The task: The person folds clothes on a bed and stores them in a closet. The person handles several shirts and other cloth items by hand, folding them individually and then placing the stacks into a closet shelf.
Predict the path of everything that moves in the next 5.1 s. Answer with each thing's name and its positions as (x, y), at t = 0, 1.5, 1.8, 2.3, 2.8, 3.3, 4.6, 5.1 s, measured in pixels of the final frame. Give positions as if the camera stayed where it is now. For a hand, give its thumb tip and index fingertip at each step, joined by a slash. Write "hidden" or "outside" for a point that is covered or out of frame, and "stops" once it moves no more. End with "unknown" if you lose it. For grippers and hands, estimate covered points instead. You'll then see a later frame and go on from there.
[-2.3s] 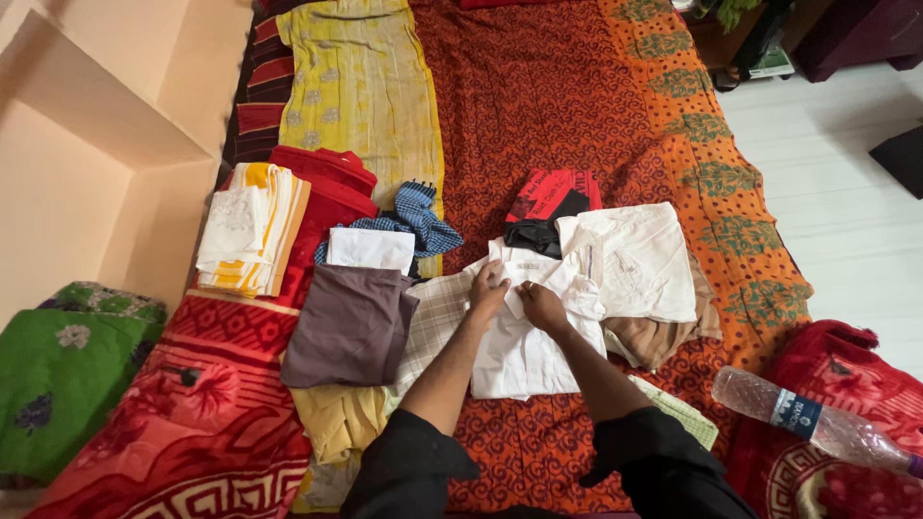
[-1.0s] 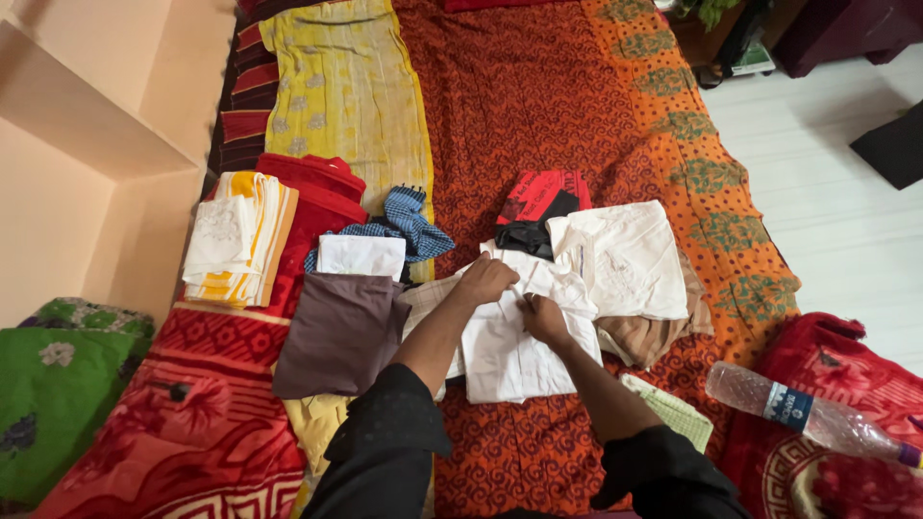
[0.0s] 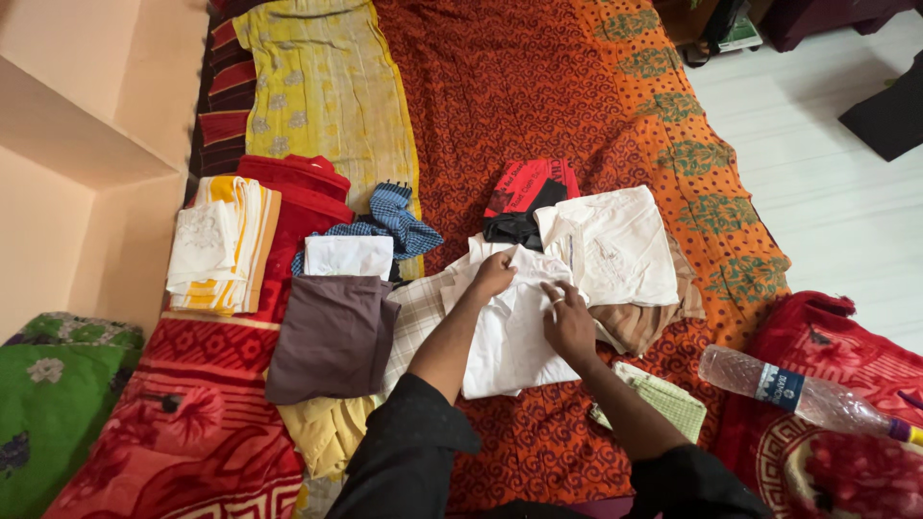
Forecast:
left hand: (519, 268)/(514, 267) (531, 254)/(519, 249) (538, 265)/(537, 260) (528, 298)/(524, 266) (527, 354)/(525, 270) (528, 354)/(526, 270) (526, 348)/(529, 287) (498, 390)/(509, 365)
right hand: (551, 312)/(545, 283) (569, 264)/(573, 266) (555, 280)/(557, 259) (545, 296)/(545, 267) (534, 339)/(542, 305) (540, 365)/(549, 330) (522, 326)/(531, 295) (533, 355)/(531, 331)

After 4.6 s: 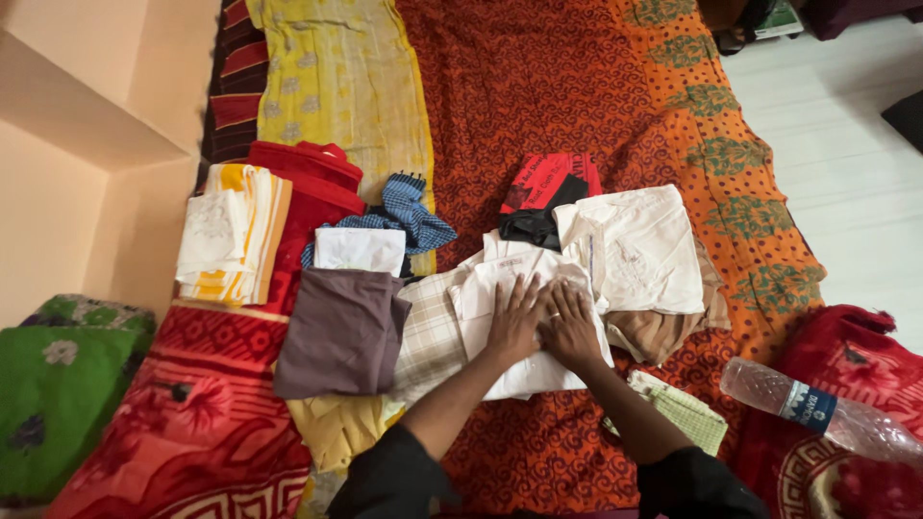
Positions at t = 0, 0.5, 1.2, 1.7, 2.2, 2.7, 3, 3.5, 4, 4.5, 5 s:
white collared shirt: (525, 320) (536, 321) (548, 318) (589, 323) (544, 324) (540, 307) (534, 311) (507, 301) (359, 310) (331, 339) (340, 338)
folded mauve garment: (342, 332) (342, 332) (342, 332) (342, 332) (342, 332) (342, 332) (345, 333) (334, 326) (250, 314) (244, 321) (264, 307)
left hand: (541, 345)/(546, 283) (512, 387)/(523, 362) (535, 330)/(532, 311) (513, 340)/(550, 339) (459, 336)/(442, 298) (419, 317)/(417, 299) (395, 333)/(368, 317) (277, 304)/(285, 292) (216, 303)/(227, 288) (228, 307)/(240, 289) (277, 312)/(284, 287)
right hand: (538, 322)/(548, 290) (548, 352)/(547, 329) (593, 356)/(588, 363) (583, 309)/(531, 304) (578, 305)/(557, 284) (558, 284)/(535, 269) (552, 279)/(526, 262) (520, 277)/(492, 262) (374, 296)/(350, 290) (387, 308)/(356, 307) (364, 313)/(388, 277)

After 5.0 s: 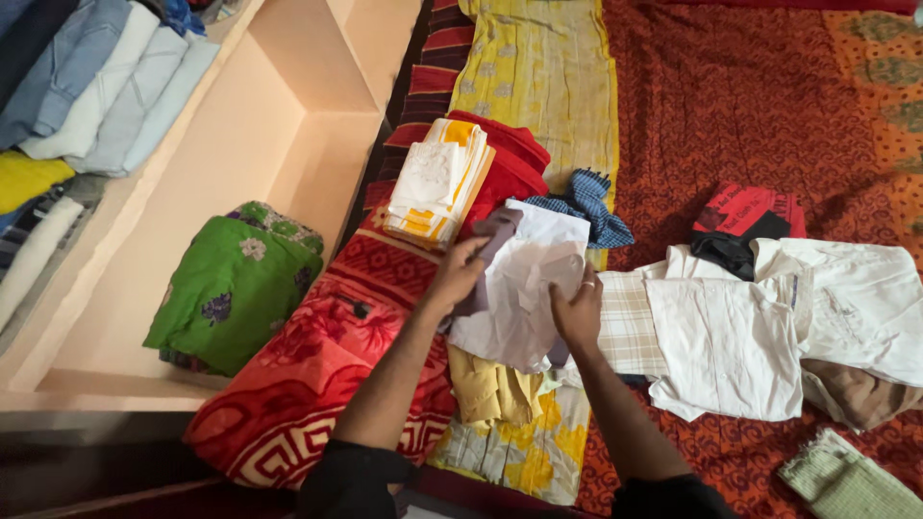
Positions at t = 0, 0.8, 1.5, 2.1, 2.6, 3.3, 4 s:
white collared shirt: (522, 303) (582, 304) hidden hidden hidden hidden hidden
folded mauve garment: (483, 252) (520, 292) (523, 299) (518, 301) (530, 333) (527, 417) (557, 487)
left hand: (484, 261)/(492, 240) (575, 311)/(581, 278) (504, 276)/(486, 270) (495, 277)/(503, 275) (496, 324)/(505, 323) (489, 396)/(493, 379) (538, 497)/(576, 422)
right hand: (556, 286)/(590, 260) (596, 294)/(583, 306) (554, 300)/(577, 310) (561, 298)/(578, 304) (573, 305)/(570, 306) (554, 394)/(549, 379) (557, 384)/(537, 319)

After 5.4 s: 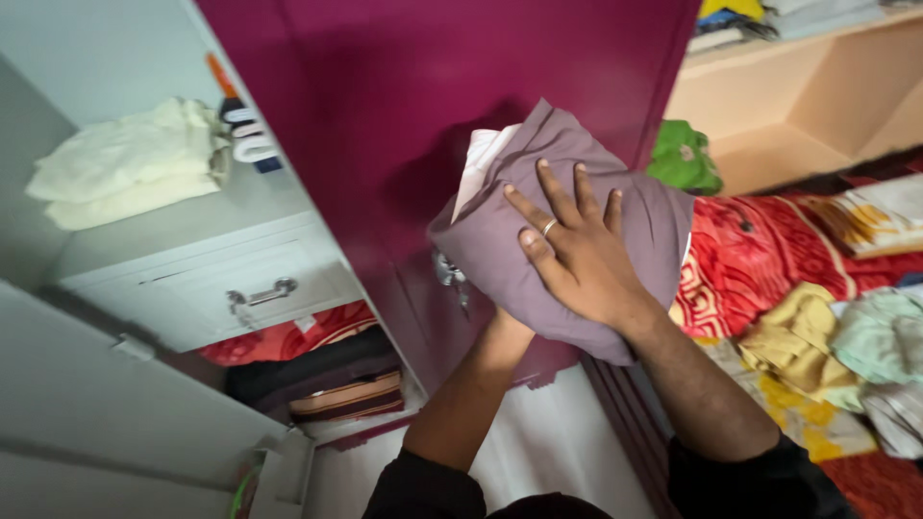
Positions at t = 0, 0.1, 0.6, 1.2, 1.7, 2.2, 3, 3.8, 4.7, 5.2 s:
white collared shirt: (482, 156) (453, 149) (341, 133) (223, 145) (164, 141) hidden hidden hidden hidden hidden
folded mauve garment: (565, 231) (541, 219) (458, 175) (347, 179) (273, 178) (193, 118) (178, 112) (179, 127) (205, 145) (202, 143)
left hand: (529, 245)/(548, 204) (512, 234)/(537, 197) (396, 216)/(408, 169) (299, 223)/(318, 177) (236, 215)/(258, 161) (214, 119)/(186, 91) (146, 121)/(155, 93) (84, 137)/(113, 122) (195, 121)/(183, 108) (194, 122)/(180, 107)
right hand: (525, 239)/(509, 194) (493, 240)/(480, 194) (406, 242)/(383, 182) (290, 243)/(266, 190) (216, 257)/(198, 170) (127, 93)/(140, 82) (128, 97)/(135, 88) (152, 126)/(147, 110) (178, 120)/(203, 103) (182, 121)/(207, 106)

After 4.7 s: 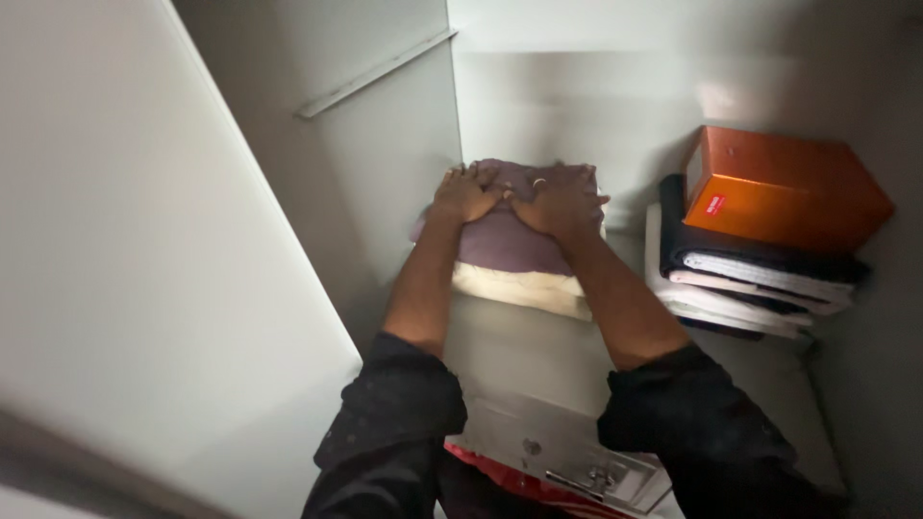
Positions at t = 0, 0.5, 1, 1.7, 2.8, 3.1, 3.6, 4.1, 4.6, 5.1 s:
folded mauve garment: (508, 221) (505, 216) (521, 224) (570, 227) (622, 334) (622, 334) hidden hidden hidden hidden
left hand: (507, 188)/(494, 163) (507, 189)/(491, 162) (518, 193)/(499, 169) (585, 205)/(552, 176) outside unknown
right hand: (505, 196)/(533, 173) (508, 197)/(535, 178) (530, 198)/(555, 180) (639, 244)/(656, 210) unknown

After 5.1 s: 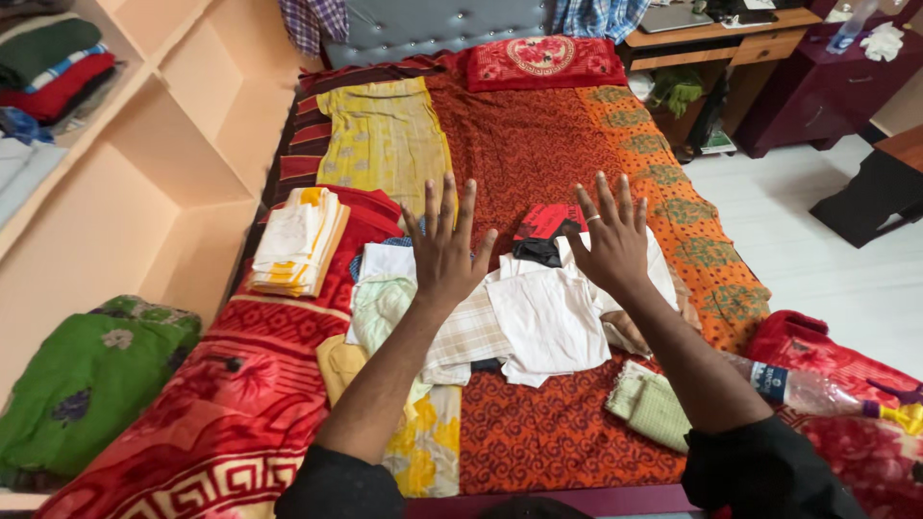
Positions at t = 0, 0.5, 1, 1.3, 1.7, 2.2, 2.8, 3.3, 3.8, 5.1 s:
plain white folded garment: (548, 320) (548, 320) (548, 320) (539, 327) (545, 322) (552, 195) (497, 297) (420, 258) (429, 273) (462, 264)
beige plaid folded cloth: (470, 329) (470, 329) (470, 329) (470, 329) (470, 329) (470, 329) (470, 329) (470, 329) (476, 327) (560, 202)
left hand: (494, 229)/(469, 180) (523, 253)/(505, 209) (522, 294)/(510, 252) (517, 315)/(508, 275) (499, 327)/(488, 291) (507, 329)/(500, 322) (484, 302)/(504, 299) (384, 265)/(407, 249) (391, 280)/(416, 264) (420, 260)/(451, 249)
right hand: (567, 228)/(578, 186) (563, 276)/(568, 244) (526, 312)/(526, 282) (525, 321)/(530, 300) (541, 313)/(540, 299) (564, 229)/(573, 214) (527, 275)/(533, 271) (492, 345)/(499, 330) (463, 350)/(483, 359) (577, 246)/(587, 209)

